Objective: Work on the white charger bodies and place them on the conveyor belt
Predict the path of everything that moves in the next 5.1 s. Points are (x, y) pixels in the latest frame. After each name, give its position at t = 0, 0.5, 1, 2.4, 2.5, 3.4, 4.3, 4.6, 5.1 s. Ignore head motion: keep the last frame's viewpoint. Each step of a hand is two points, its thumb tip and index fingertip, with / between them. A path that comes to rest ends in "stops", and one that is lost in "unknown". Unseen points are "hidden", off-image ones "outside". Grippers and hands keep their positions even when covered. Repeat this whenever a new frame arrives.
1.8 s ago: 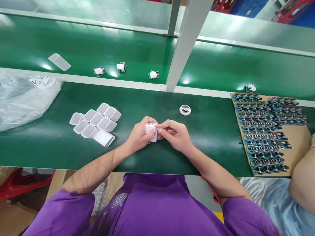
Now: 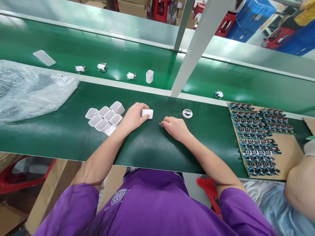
white charger body: (147, 114) (161, 121) (169, 121) (169, 119) (169, 119) (169, 119) (162, 80) (159, 82) (146, 75)
white charger body: (117, 108) (117, 108) (117, 108) (117, 108) (117, 108) (117, 108) (117, 108) (117, 108) (134, 109)
left hand: (147, 115)/(148, 110) (163, 125)/(158, 117) (169, 129)/(165, 121) (164, 123)/(165, 122) (164, 122)/(164, 124) (163, 128)/(161, 128) (153, 105)/(157, 110) (158, 116)/(160, 117) (124, 107)/(124, 103)
right hand: (163, 123)/(162, 126) (169, 117)/(169, 118) (172, 121)/(169, 122) (167, 122)/(164, 119) (167, 124)/(163, 121) (165, 128)/(163, 127) (157, 75)/(160, 72) (162, 81)/(161, 76) (165, 123)/(162, 124)

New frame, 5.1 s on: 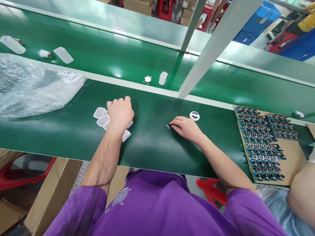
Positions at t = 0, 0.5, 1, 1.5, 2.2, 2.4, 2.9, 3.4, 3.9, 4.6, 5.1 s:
white charger body: (143, 110) (167, 114) (175, 122) (179, 124) (178, 124) (178, 128) (180, 127) (181, 123) (170, 120) (166, 80) (158, 77)
left hand: (132, 107)/(132, 103) (164, 113)/(164, 104) (178, 127)/(170, 117) (180, 132)/(169, 122) (175, 128)/(171, 119) (174, 130)/(173, 121) (174, 131)/(172, 124) (173, 131)/(172, 122) (168, 121)/(166, 117) (151, 117)/(151, 107) (132, 117)/(129, 115)
right hand: (173, 125)/(169, 126) (170, 126)/(170, 130) (185, 123)/(183, 123) (183, 124)/(180, 125) (180, 127)/(176, 124) (177, 129)/(174, 124) (177, 131)/(174, 127) (178, 132)/(174, 128) (165, 135)/(169, 121) (165, 81)/(165, 74) (172, 126)/(170, 127)

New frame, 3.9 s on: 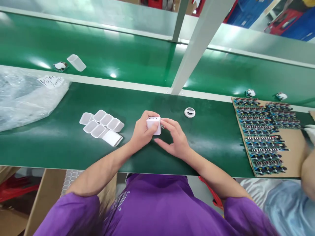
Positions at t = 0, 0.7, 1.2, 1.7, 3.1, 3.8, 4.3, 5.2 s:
white charger body: (154, 125) (154, 76) (141, 75) stops
white charger body: (115, 125) (115, 125) (116, 124) (118, 123) (163, 124) (165, 123) (167, 124) (171, 123)
left hand: (159, 122)/(157, 118) (142, 118)/(142, 108) (123, 119)/(119, 118) (118, 125)/(116, 123) (164, 120)/(164, 115) (170, 129)/(166, 115) (167, 128)/(167, 114) (171, 132)/(167, 113)
right hand: (156, 137)/(158, 122) (156, 77)/(155, 69) (166, 125)/(164, 126) (164, 123)/(164, 126) (174, 124)/(173, 126) (175, 124)/(171, 125) (177, 124)/(170, 125) (178, 125)/(171, 123)

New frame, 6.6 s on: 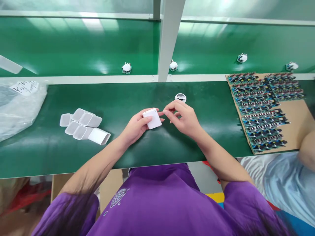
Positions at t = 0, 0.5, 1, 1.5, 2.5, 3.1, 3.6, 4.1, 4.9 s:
white charger body: (152, 119) (148, 111) (160, 108) (162, 109) (151, 114) (153, 116) (151, 116) (117, 115) (124, 62)
left hand: (154, 115)/(157, 110) (154, 117)/(157, 110) (161, 124)/(159, 110) (164, 128)/(157, 110) (154, 119)/(153, 113) (156, 121)/(152, 116) (156, 123)/(153, 119) (155, 120)/(147, 110) (125, 95)/(128, 95)
right hand: (166, 111)/(166, 114) (165, 113)/(161, 115) (166, 115)/(161, 116) (167, 116)/(160, 117) (158, 121)/(152, 116) (156, 124)/(155, 120) (157, 125)/(155, 123) (152, 127)/(149, 112) (137, 67)/(133, 51)

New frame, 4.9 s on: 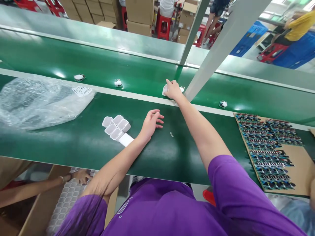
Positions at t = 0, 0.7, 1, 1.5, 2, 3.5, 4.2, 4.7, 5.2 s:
white charger body: (125, 125) (125, 125) (134, 124) (181, 130) (187, 134) (186, 134) stops
left hand: (159, 111)/(160, 112) (137, 128)/(131, 123) (138, 123)/(129, 124) (184, 132)/(180, 125) (188, 141)/(178, 131) (186, 144)/(177, 131) (180, 133)/(179, 131) (181, 134)/(180, 133) (178, 137)/(178, 135)
right hand: (166, 92)/(166, 81) (173, 136)/(173, 138) (175, 135)/(173, 139) (192, 129)/(188, 131) (192, 131)/(190, 132) (188, 133)/(186, 132) (183, 134)/(178, 131) (184, 135)/(179, 133) (182, 138)/(179, 137)

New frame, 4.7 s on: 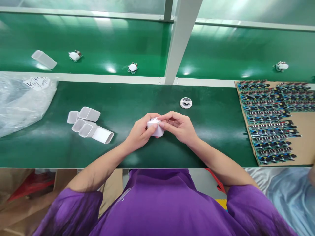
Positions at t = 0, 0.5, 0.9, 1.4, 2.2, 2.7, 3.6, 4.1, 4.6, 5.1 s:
white charger body: (156, 128) (154, 127) (151, 119) (135, 91) (120, 64) stops
white charger body: (89, 114) (89, 114) (89, 114) (89, 114) (115, 114) (134, 113) (151, 120) (154, 123) (153, 122) (148, 118)
left hand: (159, 122)/(161, 120) (158, 125)/(160, 122) (159, 122)/(158, 113) (128, 95)/(139, 92) (95, 112)/(91, 103) (134, 107)/(136, 104) (154, 125)/(147, 116) (159, 131)/(151, 119) (159, 128)/(150, 122) (153, 124)/(147, 114)
right hand: (159, 124)/(157, 121) (159, 126)/(157, 125) (161, 126)/(160, 115) (141, 97)/(136, 81) (158, 114)/(154, 115) (159, 118)/(159, 122) (165, 121)/(162, 122) (165, 124)/(159, 124) (166, 123)/(158, 123) (160, 123)/(152, 118)

